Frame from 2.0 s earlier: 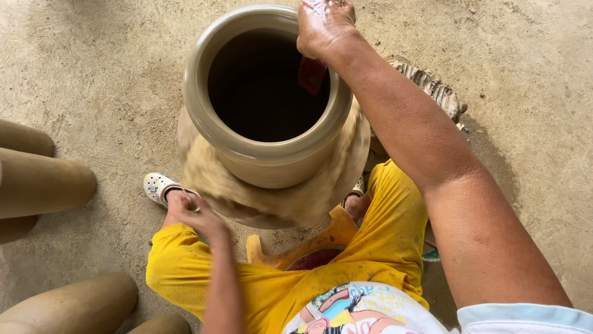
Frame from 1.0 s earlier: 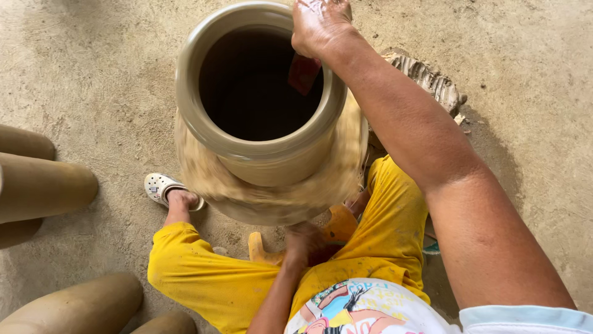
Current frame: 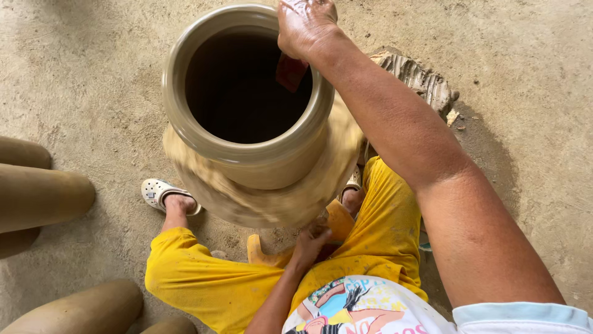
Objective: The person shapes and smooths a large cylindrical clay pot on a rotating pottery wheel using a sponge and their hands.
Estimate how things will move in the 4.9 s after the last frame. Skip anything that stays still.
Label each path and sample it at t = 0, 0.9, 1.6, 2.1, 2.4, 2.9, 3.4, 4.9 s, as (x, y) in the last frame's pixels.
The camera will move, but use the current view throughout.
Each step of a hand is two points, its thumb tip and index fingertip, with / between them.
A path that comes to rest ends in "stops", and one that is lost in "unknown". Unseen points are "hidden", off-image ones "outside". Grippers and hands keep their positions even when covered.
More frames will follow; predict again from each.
red smoothing cloth: (291, 71) (290, 68) (293, 71) (289, 67) (289, 67) (288, 65) (286, 63) (283, 60)
left hand: (326, 233)/(325, 225) (263, 209)/(272, 211) (162, 159)/(162, 159) (264, 215)/(266, 227) (161, 167)/(139, 179) (325, 234)/(326, 227) (315, 247)/(315, 237) (204, 203)/(207, 205)
right hand: (297, 39)/(299, 36) (296, 35)/(299, 30) (300, 39)/(303, 26) (299, 42)/(302, 30) (301, 37)/(304, 24) stops

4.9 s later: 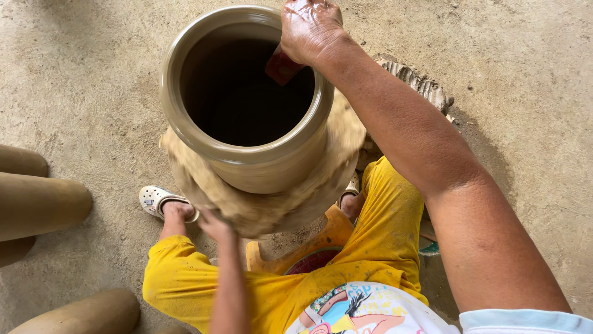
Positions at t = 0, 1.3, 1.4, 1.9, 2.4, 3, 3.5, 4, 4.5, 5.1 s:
left hand: (205, 207)/(208, 209) (257, 223)/(238, 236) (236, 211)/(207, 223) (231, 213)/(208, 227) (256, 226)/(250, 240) (250, 214)/(229, 228) (248, 219)/(248, 221) (220, 205)/(220, 214) (326, 245)/(324, 235) (208, 200)/(190, 210)

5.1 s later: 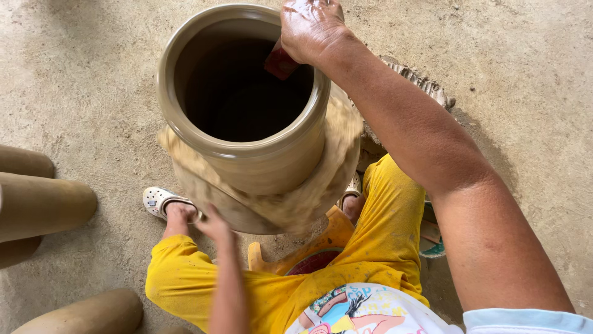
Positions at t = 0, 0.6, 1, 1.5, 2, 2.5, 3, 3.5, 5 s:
left hand: (207, 199)/(190, 210) (216, 202)/(205, 213) (192, 198)/(170, 208) (207, 215)/(195, 221) (252, 224)/(245, 236) (248, 214)/(229, 223) (235, 205)/(213, 218) (205, 191)/(191, 195) (325, 244)/(323, 239)
right hand: (294, 38)/(300, 30) (297, 38)/(301, 22) (297, 42)/(304, 28) (297, 39)/(305, 33) (296, 40)/(303, 30) (301, 36)/(307, 29) (304, 41)/(309, 31) (304, 39)/(313, 32) (301, 45)/(307, 8)

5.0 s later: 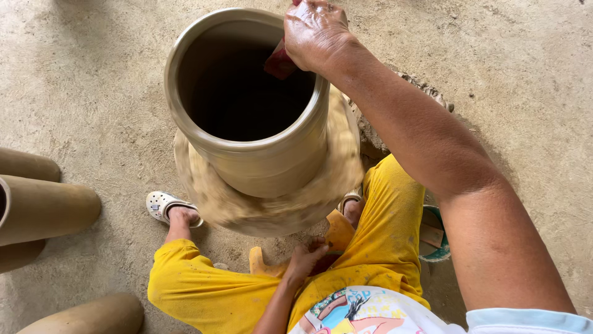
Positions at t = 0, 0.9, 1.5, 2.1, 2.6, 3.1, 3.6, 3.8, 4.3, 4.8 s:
red smoothing cloth: (281, 61) (280, 61) (277, 57) (272, 58) (273, 58) (295, 84) (294, 84) (292, 85) (294, 82) (300, 86)
left hand: (324, 247)/(323, 242) (289, 228)/(280, 226) (267, 226)/(270, 225) (314, 238)/(314, 234) (327, 243)/(324, 234) (327, 241)/(324, 233) (327, 241)/(324, 233) (327, 242)/(324, 233) (325, 250)/(320, 237) (189, 181)/(193, 185)
right hand: (301, 47)/(307, 12) (300, 44)/(306, 21) (306, 40)/(310, 33) (299, 40)/(304, 23) (297, 37)/(301, 25) (289, 51)/(304, 34) (307, 59)/(302, 29) (307, 62)/(302, 31) (311, 64)/(307, 38) (312, 62)/(307, 37)

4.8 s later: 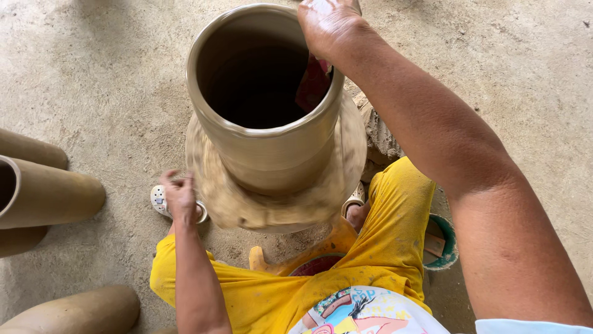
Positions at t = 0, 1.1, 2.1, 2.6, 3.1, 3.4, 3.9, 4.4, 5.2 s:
large cylindrical clay pot: (266, 99) (265, 94) (139, 92) (177, 122) (224, 105) (255, 114) (232, 104) (236, 106) (235, 114)
clay-covered pottery wheel: (275, 204) (278, 201) (195, 201) (229, 186) (266, 203) (285, 213) (264, 207) (261, 207) (257, 207)
red smoothing cloth: (314, 82) (320, 83) (380, 138) (404, 160) (425, 216) stops
flat orange-brown scraper: (435, 245) (435, 245) (435, 245) (435, 245) (456, 222) (477, 198) (520, 150) (330, 71) (339, 87)
left hand: (200, 175)/(202, 180) (221, 192)/(220, 185) (264, 221)/(262, 211) (250, 239)/(247, 228) (288, 256)/(285, 244) (227, 204)/(219, 198) (338, 245)/(339, 237) (321, 252)/(318, 232) (330, 260)/(324, 239)

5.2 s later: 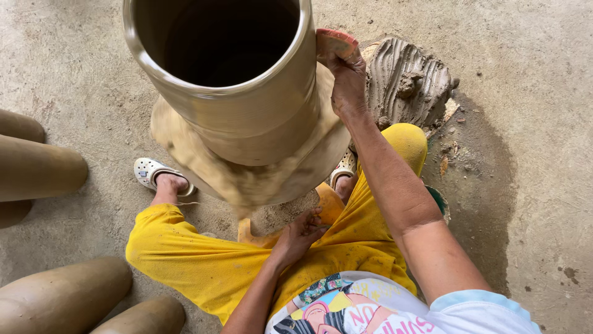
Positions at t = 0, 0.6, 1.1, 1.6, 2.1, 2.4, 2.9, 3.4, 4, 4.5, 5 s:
large cylindrical clay pot: (225, 78) (222, 78) (220, 80) (228, 77) (238, 83) (245, 82) (244, 86) (243, 83) (240, 82) stops
clay-covered pottery wheel: (250, 178) (251, 175) (248, 177) (255, 181) (266, 183) stops
left hand: (323, 231)/(319, 210) (255, 202)/(256, 187) (203, 178)/(206, 182) (295, 229)/(293, 216) (326, 1)/outside outside/(300, 22) outside/(306, 18) outside/(318, 31) (354, 1)/(331, 38) (353, 3)/(330, 43) (347, 10)/(334, 49)
right hand: (329, 52)/(327, 40) (329, 49)/(328, 36) (328, 50)/(326, 38) (330, 55)/(330, 39) (325, 51)/(327, 29) (326, 54)/(326, 33) (325, 51)/(327, 27) (325, 50)/(329, 27) (324, 52)/(327, 28) stops

